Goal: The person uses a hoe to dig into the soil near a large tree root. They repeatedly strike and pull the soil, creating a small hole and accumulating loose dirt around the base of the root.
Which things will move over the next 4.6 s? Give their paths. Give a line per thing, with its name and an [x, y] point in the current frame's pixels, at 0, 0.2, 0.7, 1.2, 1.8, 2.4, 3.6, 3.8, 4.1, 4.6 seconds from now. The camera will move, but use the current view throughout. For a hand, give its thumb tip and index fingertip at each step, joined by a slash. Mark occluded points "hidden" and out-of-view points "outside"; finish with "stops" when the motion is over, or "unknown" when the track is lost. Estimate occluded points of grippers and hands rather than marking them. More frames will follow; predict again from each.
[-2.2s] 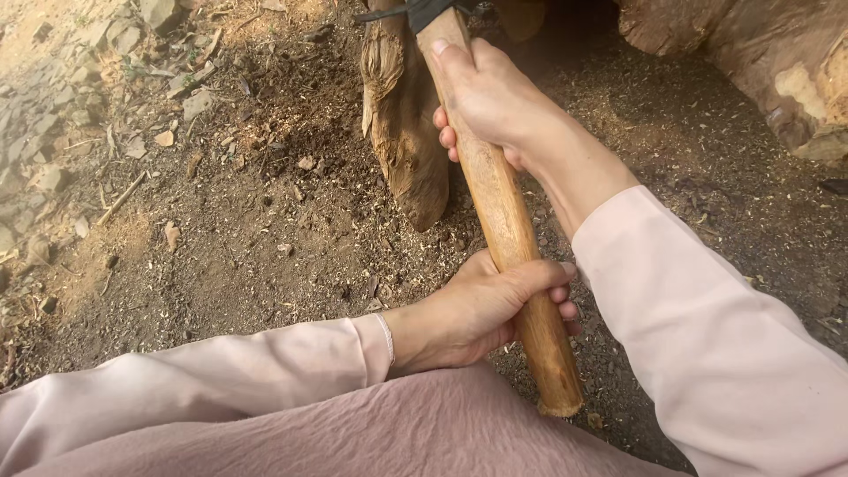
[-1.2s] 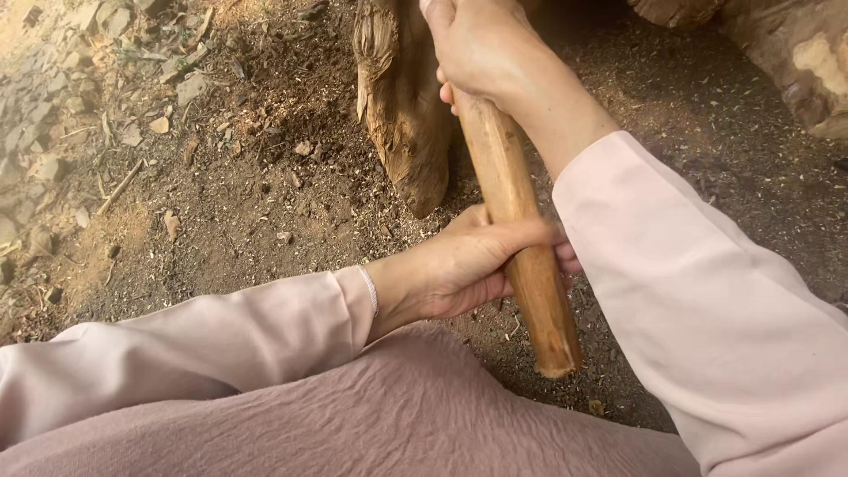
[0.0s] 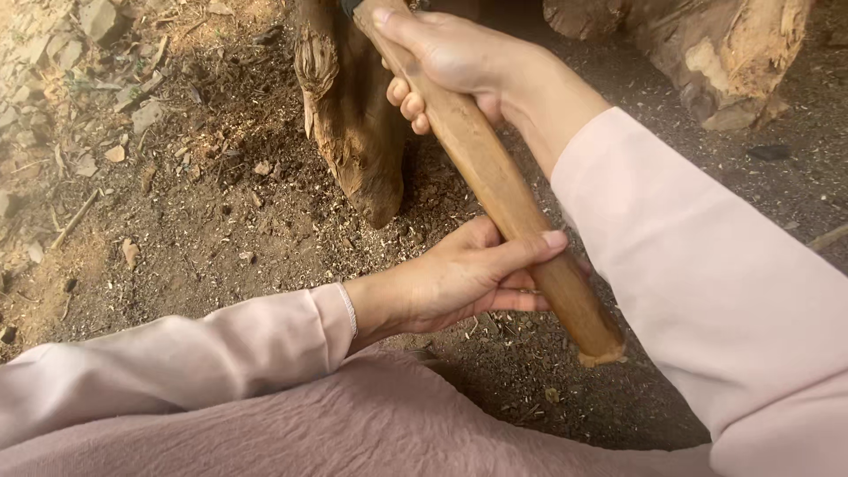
wooden-handled tool with metal blade: [469, 139] [483, 141] [449, 151] [445, 131] [501, 102] [496, 104] [468, 125] [460, 134] [475, 119] [501, 105]
left hand: [553, 238]/[570, 248] [554, 221]/[563, 229] [521, 222]/[526, 231] [529, 203]/[542, 223] [573, 190]/[585, 205] [572, 180]/[582, 195] [527, 191]/[541, 206] [518, 199]/[523, 210] [530, 195]/[540, 202] [551, 178]/[561, 189]
right hand: [377, 6]/[381, 54] [381, 2]/[398, 44] [376, 19]/[397, 75] [373, 14]/[385, 57] outside/[398, 14] outside/[414, 44] outside/[381, 48] [394, 14]/[407, 60] outside/[389, 32] [405, 4]/[410, 44]

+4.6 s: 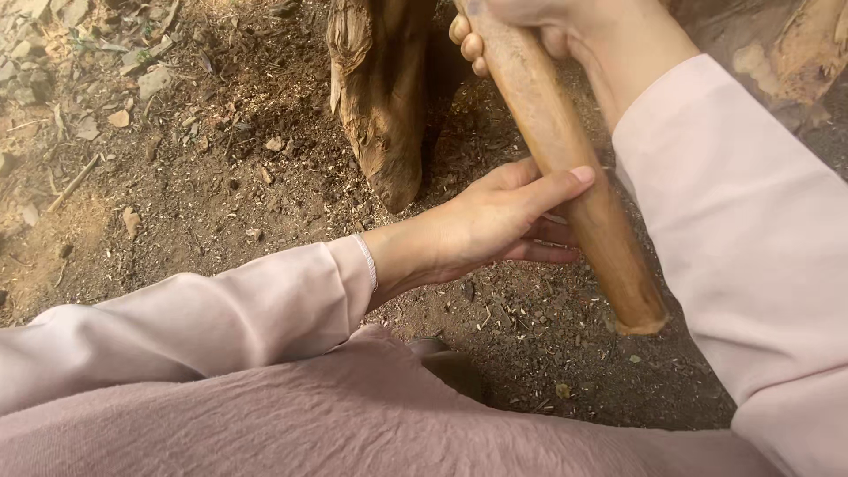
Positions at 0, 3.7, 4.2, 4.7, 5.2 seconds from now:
wooden-handled tool with metal blade: [533, 93] [478, 119] [471, 120] [476, 112] [504, 119]
left hand: [583, 170]/[585, 184] [549, 164]/[550, 187] [533, 168]/[536, 184] [539, 163]/[553, 184] [553, 179]/[571, 204]
right hand: outside/[443, 22] outside/[403, 32] unknown

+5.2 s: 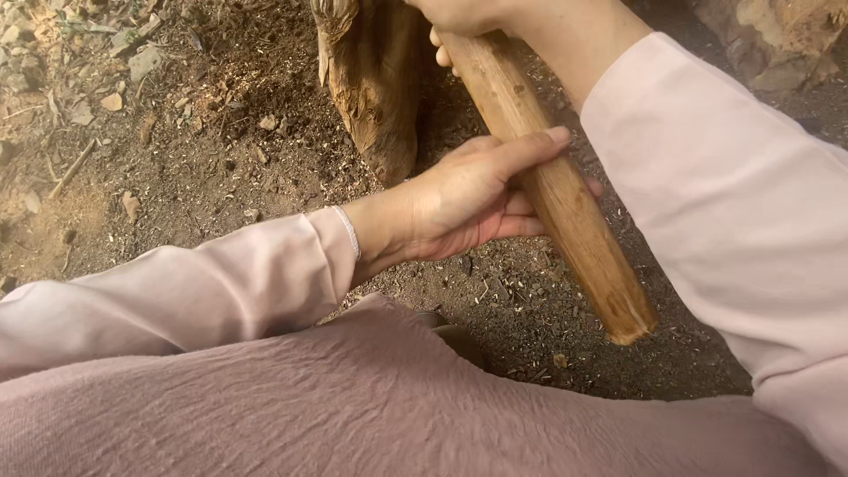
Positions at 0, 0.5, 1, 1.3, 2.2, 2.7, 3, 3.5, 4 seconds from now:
wooden-handled tool with metal blade: [498, 86] [458, 75] [482, 137] [510, 128] [456, 214] [459, 219] [478, 222] [710, 220] [757, 242]
left hand: [548, 147]/[568, 173] [517, 115]/[534, 143] [528, 194]/[531, 217] [553, 169]/[567, 200] [554, 292]/[575, 301] [551, 300]/[564, 299] [565, 309]/[572, 309] [718, 336]/[694, 318] [774, 366]/[748, 347]
right hand: outside/[403, 8] outside [393, 23]/[408, 40] [424, 14]/[433, 49] [385, 96]/[380, 160] [401, 102]/[391, 163] [415, 105]/[403, 161] [735, 23]/[714, 67] [768, 50]/[743, 102]

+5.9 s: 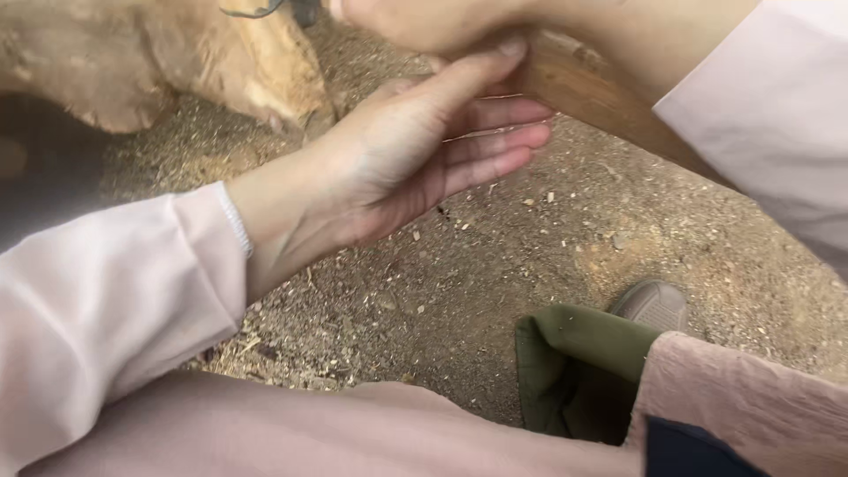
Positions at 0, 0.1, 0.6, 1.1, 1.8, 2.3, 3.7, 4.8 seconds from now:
wooden-handled tool with metal blade: [583, 86] [520, 87] outside [363, 66] [396, 140] [414, 16] outside outside
left hand: [528, 59]/[531, 77] [542, 44]/[546, 64] outside/[537, 1] [434, 32]/[441, 74] [458, 145]/[452, 167] [554, 120]/[512, 177] outside outside

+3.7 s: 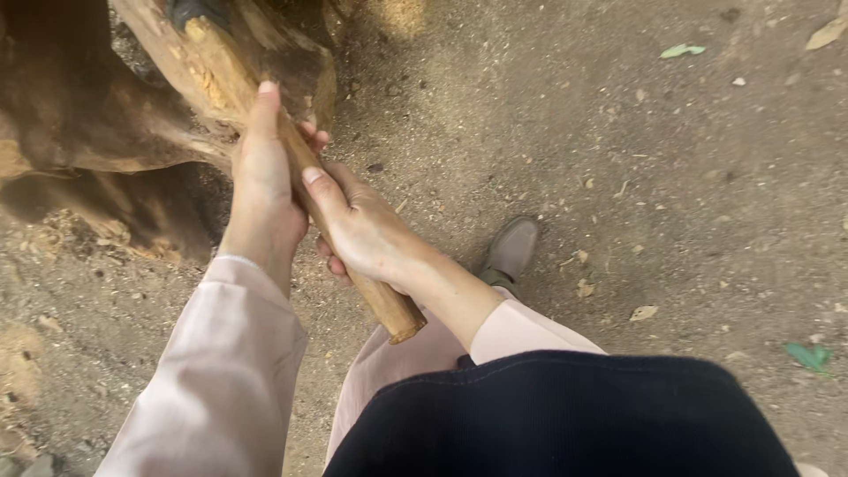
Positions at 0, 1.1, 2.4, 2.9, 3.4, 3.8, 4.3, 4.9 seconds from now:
wooden-handled tool with metal blade: [238, 86] [288, 116] [358, 110] [341, 141] [338, 95] [356, 59] [350, 16] [433, 26]
left hand: [268, 85]/[287, 109] [357, 210]/[405, 231] [398, 144]/[418, 151] [380, 164]/[391, 185] [390, 125]/[400, 132] [401, 89]/[414, 93] [418, 31]/[428, 50] [477, 72]/[523, 56]
right hand: [313, 173]/[305, 173] [297, 150]/[325, 171] unknown

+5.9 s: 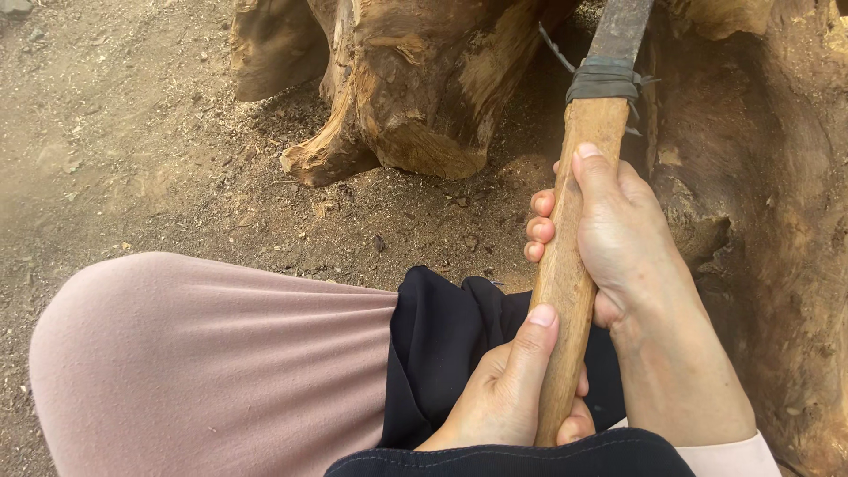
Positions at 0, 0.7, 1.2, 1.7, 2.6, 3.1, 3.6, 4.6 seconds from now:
wooden-handled tool with metal blade: [572, 212] [620, 162] [579, 211] [579, 177] [604, 223] [628, 224] [617, 215] [615, 207]
left hand: [542, 307]/[582, 381] [609, 240]/[627, 306] [550, 286]/[595, 356] [563, 235]/[592, 310] [585, 282]/[640, 364] [593, 278]/[656, 363] [606, 306]/[632, 355] [592, 330]/[609, 357]
right hand: [593, 148]/[564, 170] [634, 63]/[584, 93] [599, 128]/[573, 153] [608, 72]/[571, 110] [617, 129]/[600, 162] [618, 126]/[603, 154] [633, 114]/[597, 148] [630, 100]/[594, 135]

